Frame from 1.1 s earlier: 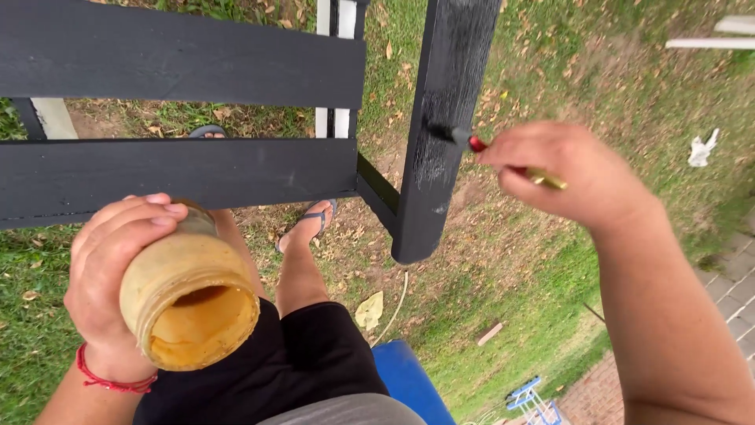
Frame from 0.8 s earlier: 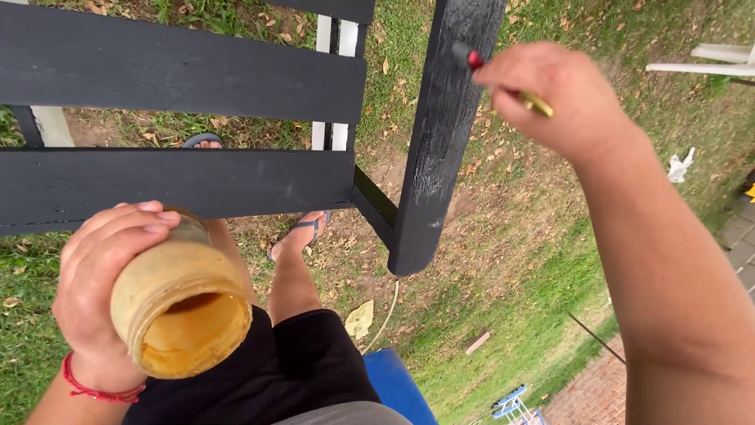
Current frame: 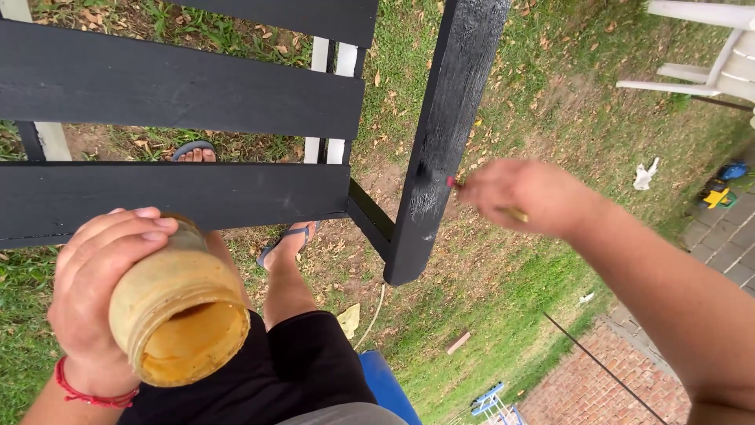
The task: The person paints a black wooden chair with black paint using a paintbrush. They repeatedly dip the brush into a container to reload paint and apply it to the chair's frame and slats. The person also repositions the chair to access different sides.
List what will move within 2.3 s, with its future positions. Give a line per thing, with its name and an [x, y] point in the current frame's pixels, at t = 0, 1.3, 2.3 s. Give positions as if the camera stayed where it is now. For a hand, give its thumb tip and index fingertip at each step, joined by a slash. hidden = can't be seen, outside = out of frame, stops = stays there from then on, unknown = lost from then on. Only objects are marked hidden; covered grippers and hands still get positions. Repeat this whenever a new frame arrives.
yellow-stained paint jar: [178, 303] [165, 294] [148, 303]
paintbrush with red and gold handle: [465, 188] [498, 67] outside
left hand: [150, 264]/[162, 241] [153, 267]/[150, 231] [121, 264]/[130, 230]
right hand: [490, 206]/[477, 217] [511, 72]/[482, 64] outside

